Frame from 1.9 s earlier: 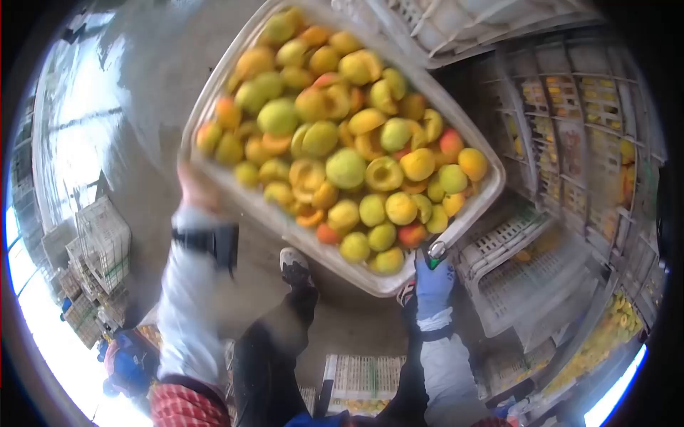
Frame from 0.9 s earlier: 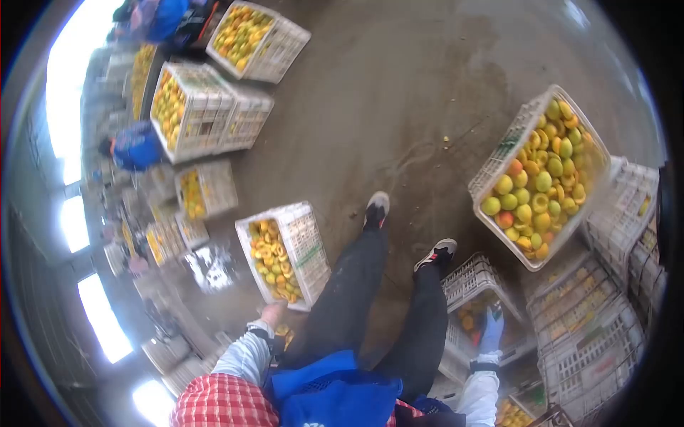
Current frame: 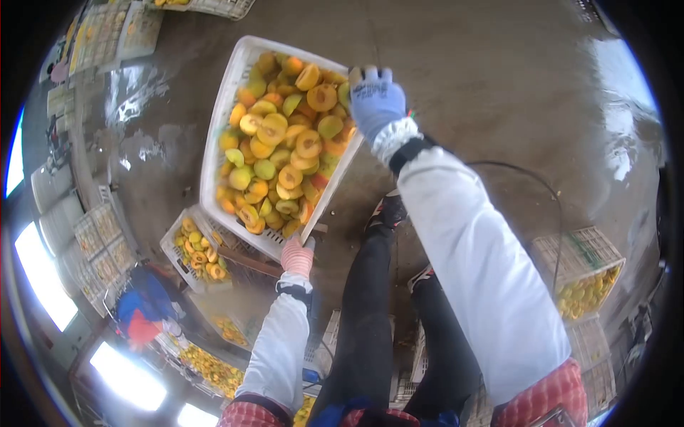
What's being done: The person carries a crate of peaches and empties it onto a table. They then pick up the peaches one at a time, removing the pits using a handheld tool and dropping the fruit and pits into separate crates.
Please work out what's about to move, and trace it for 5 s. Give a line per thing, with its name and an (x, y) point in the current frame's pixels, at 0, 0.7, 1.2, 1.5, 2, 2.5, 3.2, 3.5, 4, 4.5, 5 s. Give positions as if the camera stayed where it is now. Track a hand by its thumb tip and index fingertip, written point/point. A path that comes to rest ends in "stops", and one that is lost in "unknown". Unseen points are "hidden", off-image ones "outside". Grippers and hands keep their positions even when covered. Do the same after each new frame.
white crate of yellow peach halves: (282, 147) (329, 158) (453, 217) (470, 220) (481, 248) (462, 283) (461, 312) stops
red and green handled pitting tool: hidden hidden hidden hidden (489, 313) (475, 344) (371, 404) (335, 394) (303, 363) (298, 303) (297, 355)
small wooden stool: (256, 269) (256, 269) (256, 269) (256, 269) (256, 269) (256, 269) (256, 269) (256, 269) (272, 264) (277, 178) (321, 259)
white crate of peach pits: (451, 339) (451, 339) (451, 339) (451, 339) (451, 339) (451, 339) (451, 339) (451, 339) (451, 339) (362, 339) (366, 349)
left hand: (312, 240)/(297, 235) (332, 254)/(323, 247) (431, 301)/(429, 300) (414, 298)/(413, 295) (409, 302)/(411, 293) (403, 335)/(402, 329) (370, 355)/(373, 344) (393, 400)/(396, 394) (357, 422)/(357, 416) (370, 393)/(369, 388) (373, 381)/(373, 379)
right hand: (355, 92)/(357, 72) (436, 132)/(442, 121) (545, 270)/(556, 264) (483, 305)/(488, 295) (476, 301)/(477, 297) (461, 330)/(464, 323) (371, 404)/(375, 398) (337, 397)/(336, 389) (304, 369)/(301, 359) (295, 312)/(291, 302) (353, 375)/(354, 371)

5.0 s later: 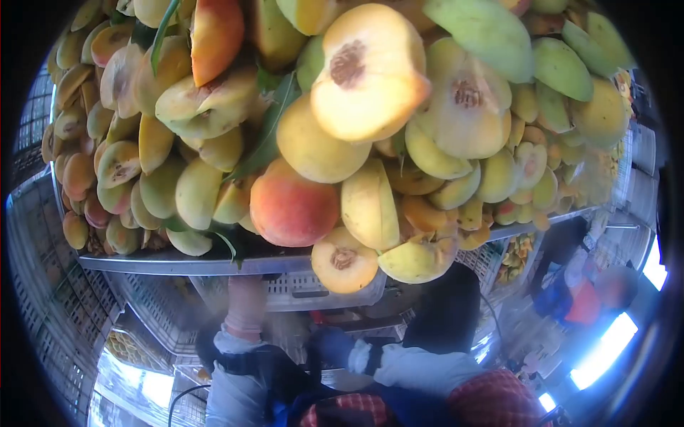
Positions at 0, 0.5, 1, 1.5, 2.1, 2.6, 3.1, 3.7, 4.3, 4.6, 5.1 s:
red and green handled pitting tool: (407, 326) (481, 266) (499, 274) (513, 280) (378, 366) (380, 384) (391, 380) (372, 382) (383, 403) (385, 377) (339, 307)
white crate of peach pits: (294, 288) (330, 267) (325, 235) stops
yellow peach half: (464, 226) (464, 226) (456, 217) (509, 267) (386, 384) (364, 379) (368, 384) (365, 381) (370, 376) (319, 361) hidden
left hand: (259, 273)/(261, 263) (260, 227)/(257, 216) (328, 283)/(330, 278) (462, 309)/(453, 291) (397, 406)/(397, 377) (367, 398)/(368, 374) (378, 402)/(372, 379) (359, 398)/(366, 377) (374, 390)/(382, 371) (300, 368)/(319, 359) (221, 246)/(212, 229)
right hand: (310, 345)/(309, 339) (473, 264)/(479, 250) (451, 219)/(459, 220) (498, 277)/(526, 262) (384, 372)/(386, 357) (378, 387)/(390, 384) (379, 391)/(385, 379) (363, 389)/(376, 379) (388, 391)/(387, 411) (395, 367)/(392, 387) (342, 291)/(335, 310)

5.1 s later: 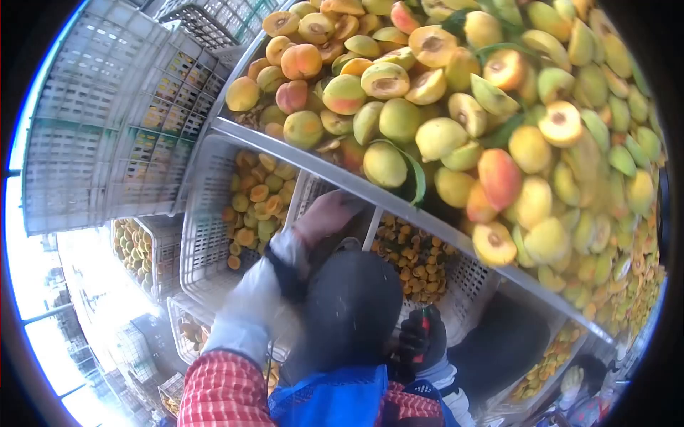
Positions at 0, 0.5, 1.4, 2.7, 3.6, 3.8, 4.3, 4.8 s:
red and green handled pitting tool: (424, 320) (427, 311) (433, 352) (459, 380) (442, 378) (445, 381) (438, 369) (447, 382)
pale yellow peach half: (546, 240) (546, 240) (546, 240) (452, 348) (446, 356) (448, 358) (443, 347) (444, 356)
left hand: (362, 211)/(358, 196) (354, 165)/(346, 160) (325, 312)/(316, 289) (469, 369)/(472, 351) (460, 378)/(460, 358) (460, 380)/(460, 360) (467, 366)/(459, 353) (467, 378)/(462, 358)
right hand: (433, 309)/(422, 319) (443, 284)/(425, 299) (440, 344)/(421, 343) (442, 387)/(468, 374) (423, 388)/(450, 368) (426, 390)/(453, 370) (422, 381)/(429, 363) (431, 389)/(450, 373)

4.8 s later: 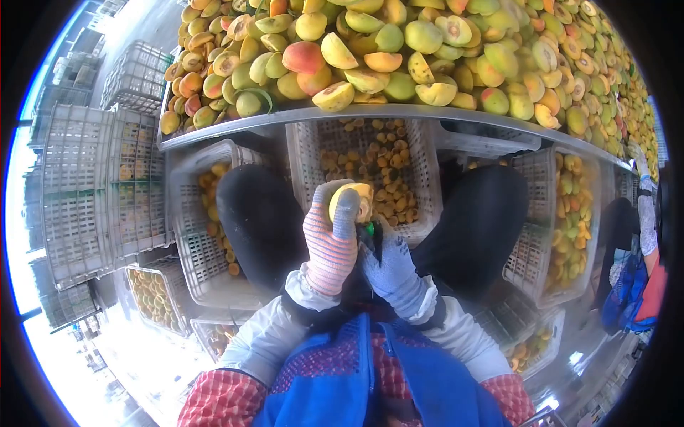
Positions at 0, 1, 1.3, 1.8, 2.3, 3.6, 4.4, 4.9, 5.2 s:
red and green handled pitting tool: (370, 228) (367, 241) (354, 217) (359, 221) (372, 212) (344, 220) (349, 234) (353, 246) (376, 236)
pale yellow peach half: (352, 204) (364, 209) (320, 206) (322, 215) (198, 209) hidden hidden hidden hidden
yellow peach half: (333, 96) (333, 96) (333, 96) (333, 96) (333, 96) (326, 197) (340, 209) (346, 219) (263, 219)
left hand: (349, 192)/(353, 187) (346, 187)/(372, 199) (306, 187)/(322, 185) (320, 213)/(327, 189) (170, 208)/(188, 189) (307, 177)/(323, 176) (345, 195)/(349, 196) (328, 194)/(356, 204) (245, 206)/(250, 194)
right hand: (354, 242)/(366, 216) (375, 228)/(371, 261) (365, 234)/(359, 217) (363, 237)/(373, 221) (367, 228)/(375, 213) (334, 234)/(346, 217) (350, 243)/(347, 250) (363, 230)/(365, 262) (384, 219)/(374, 237)

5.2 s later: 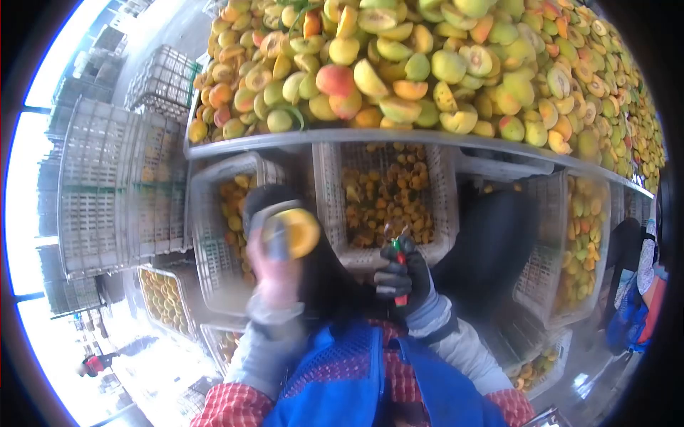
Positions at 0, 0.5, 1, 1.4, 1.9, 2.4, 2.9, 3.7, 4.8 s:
red and green handled pitting tool: (399, 254) (396, 227) (420, 210) (384, 225) (388, 236) (387, 257) (385, 247) (405, 183) (384, 246)
red-skinned peach half: (335, 80) (338, 71) (337, 107) (370, 197) (373, 210) (386, 220) (213, 196) hidden hidden
orange-yellow peach half: (369, 80) (369, 80) (369, 80) (369, 80) (369, 80) (369, 80) (369, 80) (381, 169) (378, 220)
left hand: (278, 220)/(282, 209) (360, 93)/(350, 58) (343, 110)/(332, 89) (362, 181)/(365, 176) (364, 198)/(368, 192) (386, 204)/(387, 199) (205, 185)/(207, 182) (361, 163)/(365, 164) (365, 212)/(358, 212)
right hand: (407, 238)/(397, 255) (406, 215)/(383, 234) (425, 202)/(406, 211) (371, 236)/(383, 219) (376, 248)/(383, 233) (401, 242)/(386, 270) (389, 239)/(372, 249) (399, 194)/(395, 189) (372, 255)/(379, 240)

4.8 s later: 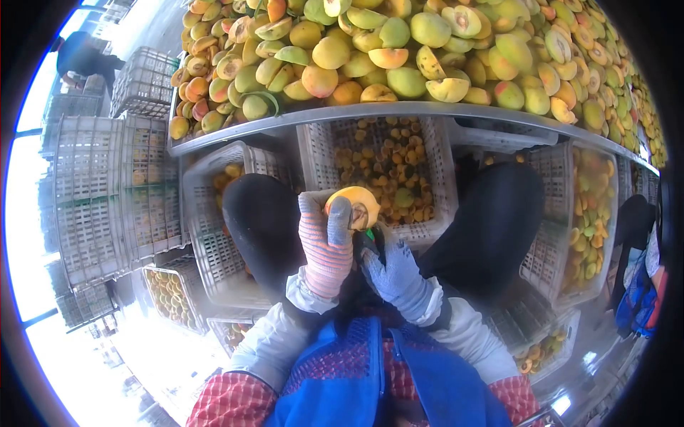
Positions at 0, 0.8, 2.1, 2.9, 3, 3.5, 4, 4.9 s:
red and green handled pitting tool: (369, 233) (366, 243) (381, 237) (447, 185) (442, 186) (403, 203) (362, 228) (380, 207)
green-skinned peach half: (404, 197) (404, 197) (404, 197) (399, 189) (398, 187) (390, 173) (346, 201) (206, 202)
left hand: (341, 198)/(336, 197) (352, 203)/(358, 204) (235, 183)/(225, 175) (411, 178)/(409, 167) (423, 160)/(422, 152) (382, 191)/(385, 151) (337, 191)/(345, 186) (207, 201)/(188, 193)
right hand: (355, 245)/(363, 227) (358, 251)/(357, 247) (386, 217)/(373, 243) (451, 180)/(436, 189) (447, 178)/(434, 188) (391, 221)/(407, 194) (351, 238)/(352, 233) (392, 188)/(382, 216)

